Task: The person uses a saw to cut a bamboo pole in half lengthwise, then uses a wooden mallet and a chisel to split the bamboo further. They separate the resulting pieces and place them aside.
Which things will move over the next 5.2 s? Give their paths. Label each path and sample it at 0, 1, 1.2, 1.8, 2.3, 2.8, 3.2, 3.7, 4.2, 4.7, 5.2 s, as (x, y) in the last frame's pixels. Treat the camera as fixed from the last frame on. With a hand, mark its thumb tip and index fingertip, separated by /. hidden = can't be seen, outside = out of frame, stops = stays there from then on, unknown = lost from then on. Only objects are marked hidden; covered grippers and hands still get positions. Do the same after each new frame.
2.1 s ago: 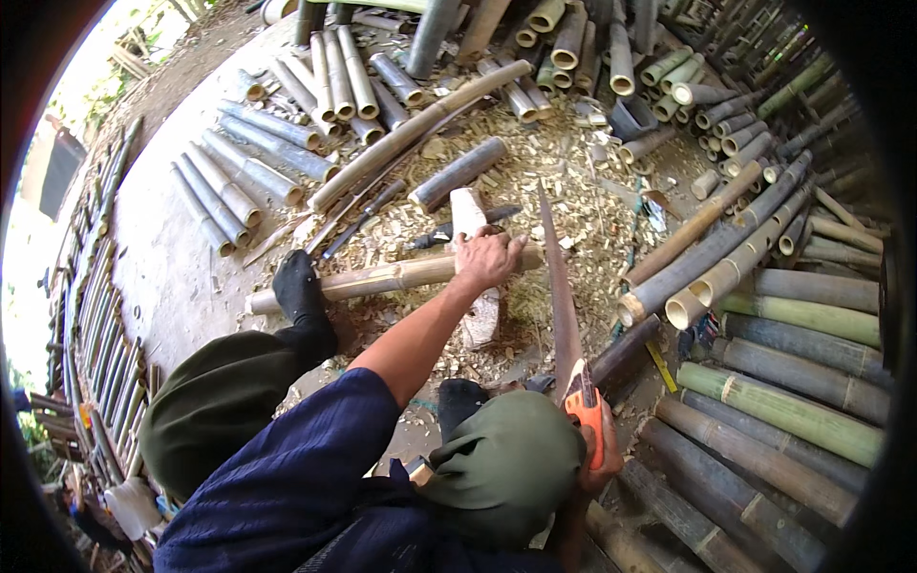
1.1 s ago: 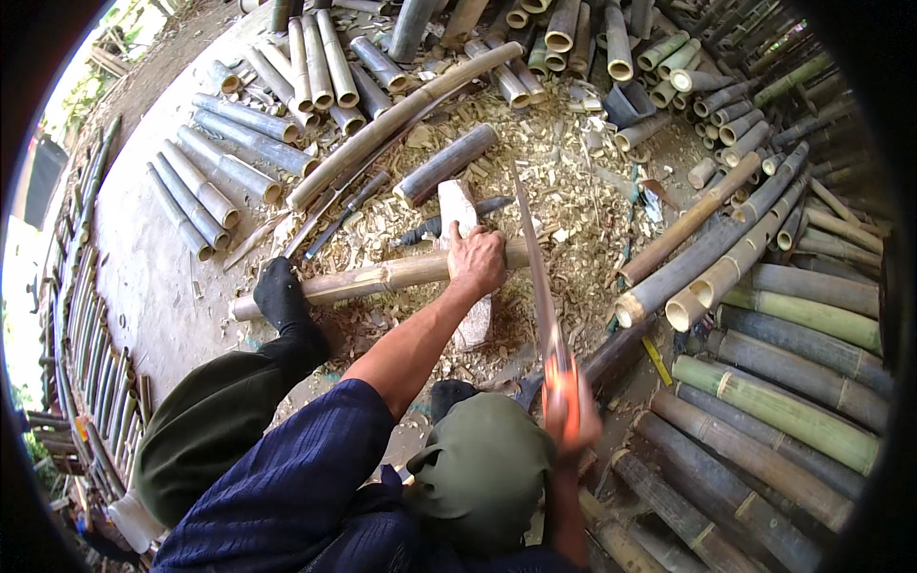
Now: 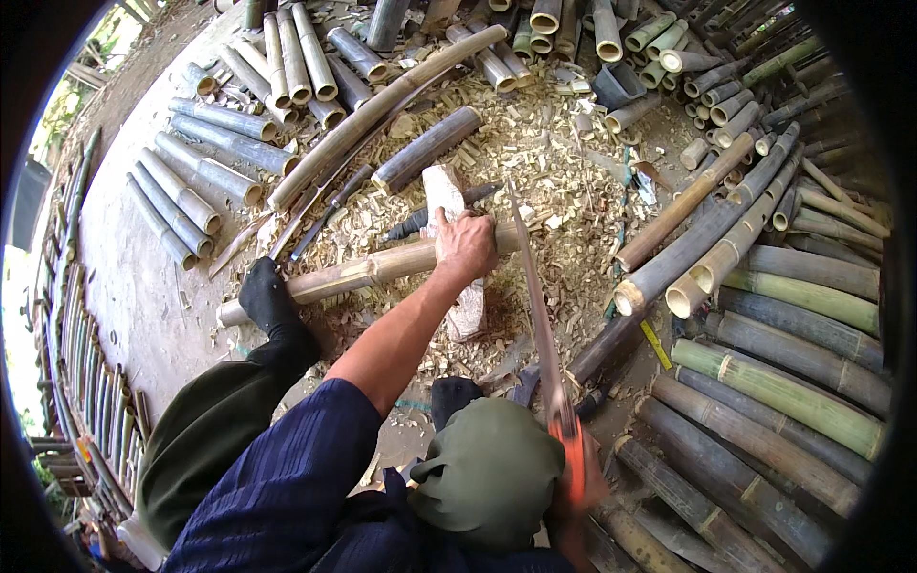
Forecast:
hand saw with orange handle: (546, 351) (537, 308) (572, 310) (566, 257) (566, 270) stops
tan bamboo pole: (372, 268) (374, 268) (374, 267) (361, 266) (382, 208) (352, 87) (351, 91) (341, 92) stops
tan bamboo pole: (688, 202) (688, 202) (688, 202) (688, 202) (688, 202) (688, 202) (688, 202) (682, 193) (684, 193) (517, 203) (448, 236)
short flat-bladed tool: (524, 387) (524, 387) (524, 387) (521, 393) (518, 397) (628, 413) (641, 367) (638, 368) stops
left hand: (485, 256)/(483, 238) (483, 249)/(484, 240) (486, 257)/(483, 237) (254, 294)/(258, 231) (270, 314)/(263, 284) (274, 178)/(260, 149) (288, 187)/(275, 154) (275, 159)/(259, 131) (357, 215)/(357, 191) (501, 250)/(482, 214) (338, 306)/(342, 275)
right hand: (552, 418)/(554, 402) (557, 385)/(562, 366) (596, 402)/(612, 366) (522, 340)/(558, 310) (500, 425)/(523, 409) (624, 403)/(635, 405) (647, 351)/(668, 352) (618, 250)/(649, 251) (614, 244)/(654, 259) (415, 325)/(439, 293) (506, 355)/(531, 340)

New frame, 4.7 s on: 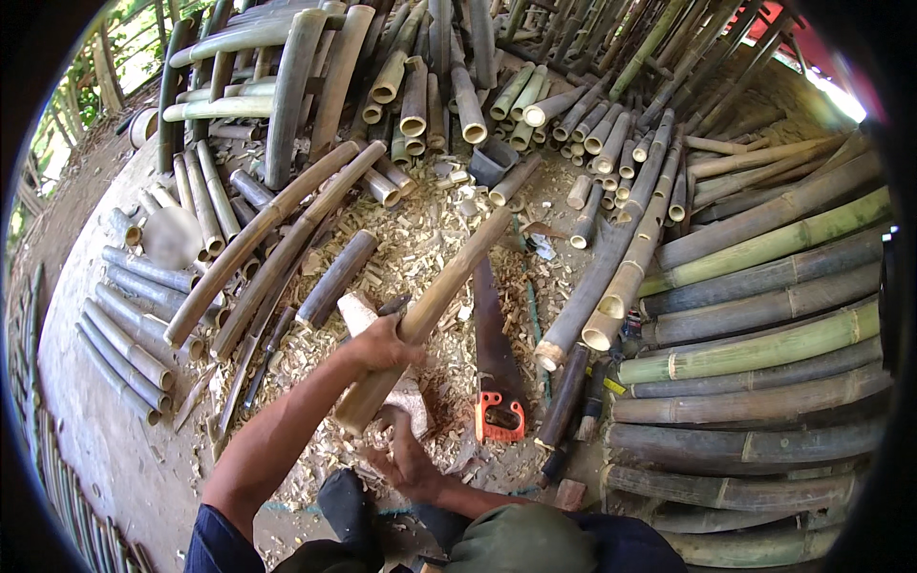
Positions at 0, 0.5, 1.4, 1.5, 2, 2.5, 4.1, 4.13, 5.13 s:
hand saw with orange handle: (494, 351) (494, 351) (512, 354) (495, 361) (498, 443) (496, 421) (467, 365) (466, 367) (491, 415)
tan bamboo pole: (426, 315) (376, 359) (329, 392) (322, 399) (357, 411) (351, 397) (336, 405) stops
left hand: (428, 355)/(405, 326) (301, 438)/(298, 410) (398, 379)/(390, 337) (422, 378)/(401, 335) (416, 376)/(397, 355) (414, 372)/(402, 348) (416, 368)/(415, 357) stops
right hand: (372, 440)/(386, 407) (466, 442)/(484, 422) (509, 433)/(522, 419) (504, 444)/(511, 437) (509, 478)/(516, 477) (533, 480)/(544, 451) (493, 412)/(497, 385) (500, 430)/(502, 404) (509, 450)/(509, 425)

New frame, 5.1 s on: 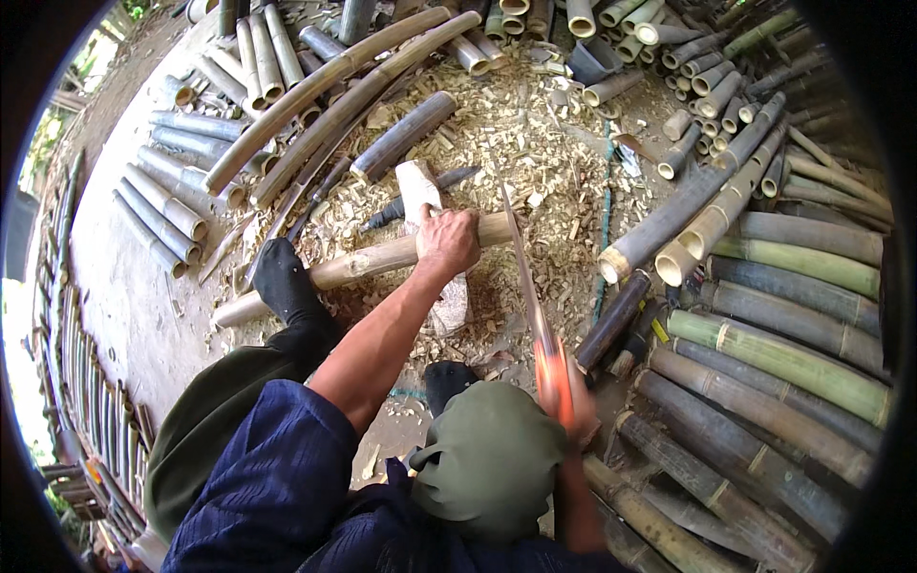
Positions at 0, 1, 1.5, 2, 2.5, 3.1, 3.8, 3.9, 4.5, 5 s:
hand saw with orange handle: (537, 315) (533, 281) (539, 312) (570, 281) (537, 319) (524, 297) (569, 308) (567, 303) (560, 327) (536, 302)
tan bamboo pole: (370, 261) (371, 258) (365, 260) (365, 256) (356, 248) (228, 132) (357, 263) (340, 262) (363, 271) (363, 269)
left hand: (464, 240)/(469, 228) (467, 231)/(468, 224) (465, 236)/(467, 232) (468, 241)/(467, 218) (335, 241)/(332, 261) (253, 152)/(239, 127) (481, 252)/(466, 202) (482, 247)/(466, 211) (505, 245)/(475, 231) (508, 227)/(476, 235)
right hand: (548, 359)/(555, 331) (554, 353)/(565, 323) (568, 398)/(571, 369) (593, 374)/(597, 339) (532, 408)/(554, 378) (551, 430)/(574, 403) (576, 433)/(593, 399) (579, 433)/(594, 396) (588, 423)/(596, 388) (563, 371)/(565, 343)

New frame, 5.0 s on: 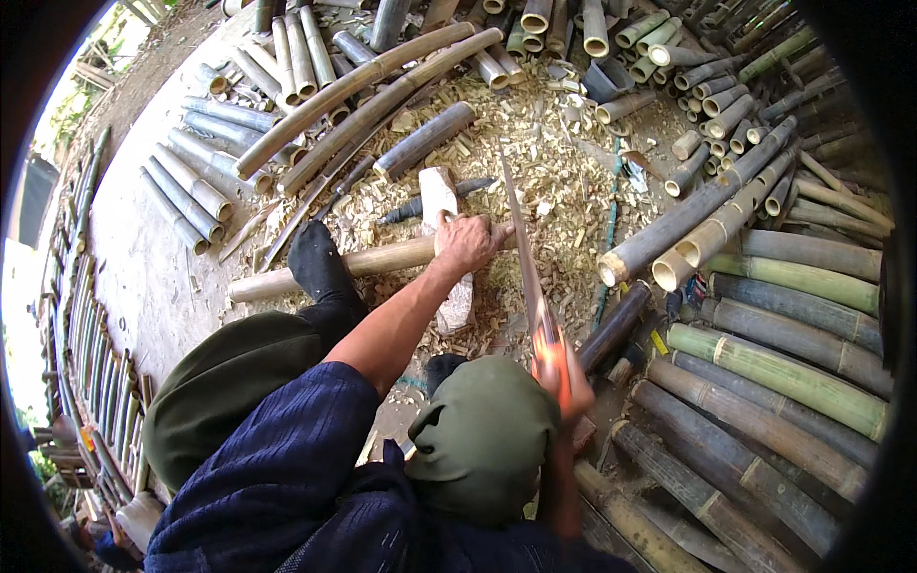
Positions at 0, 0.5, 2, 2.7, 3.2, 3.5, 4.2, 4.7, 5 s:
hand saw with orange handle: (533, 294) (524, 237) (523, 283) (520, 306) (612, 289) (750, 433) (662, 369) (618, 344) (618, 344)
tan bamboo pole: (375, 261) (376, 263) (370, 263) (369, 259) (374, 255) (387, 233) (387, 233) (380, 266) (378, 186)
pale notched wooden block: (447, 251) (447, 251) (447, 251) (447, 251) (447, 251) (447, 251) (447, 251) (449, 237) (494, 238)
left hand: (514, 229)/(483, 236) (503, 256)/(482, 235) (476, 239)/(479, 235) (472, 231)/(473, 231) (478, 243)/(484, 225) (441, 204)/(450, 167) (146, 499)/(162, 390) (351, 292)/(361, 249) (367, 231)/(369, 192)
right hand: (556, 360)/(560, 334) (546, 325)/(553, 305) (536, 347)/(547, 325) (536, 376)/(544, 352) (596, 349)/(620, 311) (681, 458)/(708, 441) (573, 385)/(600, 369) (437, 304)/(475, 275) (517, 300)/(537, 258)

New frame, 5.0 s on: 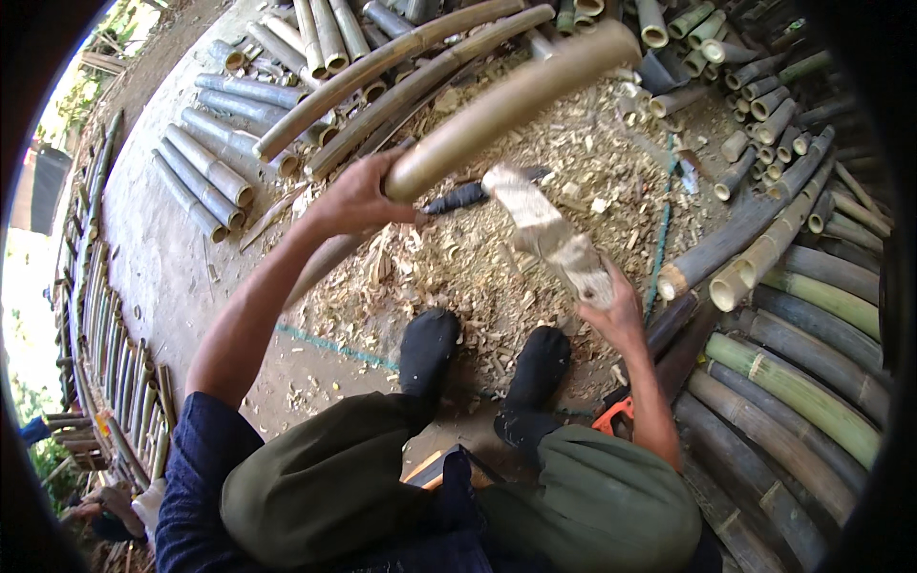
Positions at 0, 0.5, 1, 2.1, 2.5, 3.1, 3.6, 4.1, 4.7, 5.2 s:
tan bamboo pole: (418, 169) (531, 218) (542, 250) (547, 252) (527, 255) (538, 229) stops
pale notched wooden block: (549, 236) (545, 233) (544, 237) (544, 240) (529, 236) stops
black-handled knife: (471, 192) (471, 192) (471, 185) (633, 166) (640, 197) stops
long metal chisel: (372, 183) (372, 183) (372, 183) (372, 183) (372, 183) (372, 183) (371, 180) (395, 156) (302, 244) (452, 216)
thick wooden mallet club: (605, 466) (605, 466) (605, 466) (605, 466) (605, 466) (605, 466) (605, 466) (605, 466) (605, 466) (643, 428)
left hand: (415, 225)/(415, 180) (568, 221)/(546, 198) (424, 210)/(427, 179) (484, 241)/(506, 194) (512, 296)/(487, 257) (476, 242)/(465, 228) (381, 179)/(373, 165) (376, 121)/(380, 121) (280, 207)/(292, 214) (409, 168)/(441, 174)
right hand: (569, 304)/(591, 259) (567, 268)/(585, 225) (513, 307)/(532, 293) (620, 193)/(641, 173) (549, 314)/(565, 298) (565, 345)/(567, 337) (676, 272)/(692, 266) (705, 277)/(708, 277) (650, 459)/(655, 460) (586, 462)/(613, 457)

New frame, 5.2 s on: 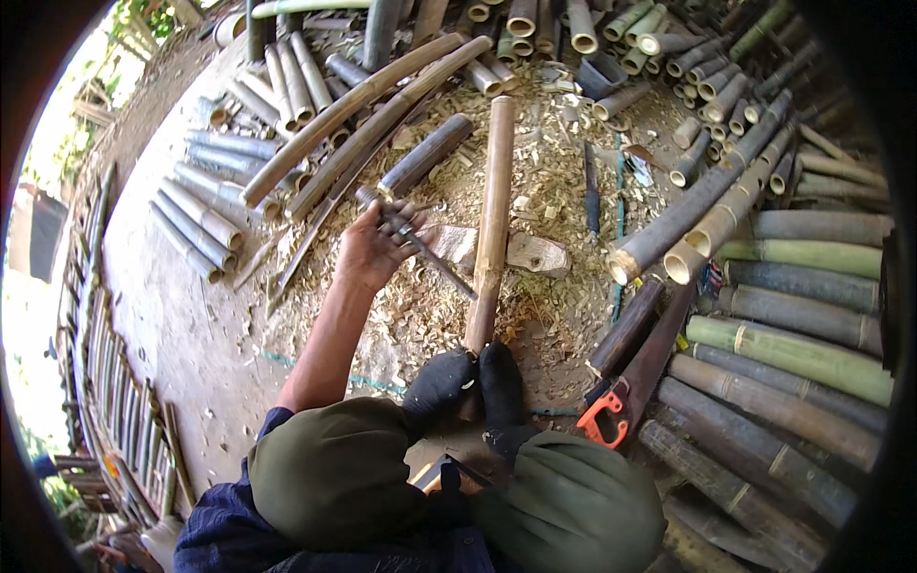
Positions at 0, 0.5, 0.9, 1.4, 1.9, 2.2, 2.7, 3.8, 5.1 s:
long metal chisel: (411, 239) (495, 161) (513, 208) (518, 209) (516, 209) (498, 216) (490, 203) (488, 204) (543, 224)
thick wooden mallet club: (609, 425) (648, 325) (591, 230) (594, 242) (586, 246) (592, 230) (452, 88) (503, 110) (624, 218)
left hand: (370, 202)/(399, 204) (513, 157)/(505, 161) (559, 201)/(546, 214) (565, 199)/(553, 214) (565, 200)/(550, 217) (545, 196)/(528, 214) (524, 189)/(515, 213) (524, 191)/(514, 207) (592, 229)/(566, 237)
right hand: (580, 461)/(611, 454) (635, 378)/(655, 324) (587, 301)/(608, 246) (595, 301)/(607, 260) (591, 302)/(599, 266) (603, 296)/(633, 231) (539, 145)/(514, 43) (570, 173)/(565, 107) (622, 269)/(624, 250)

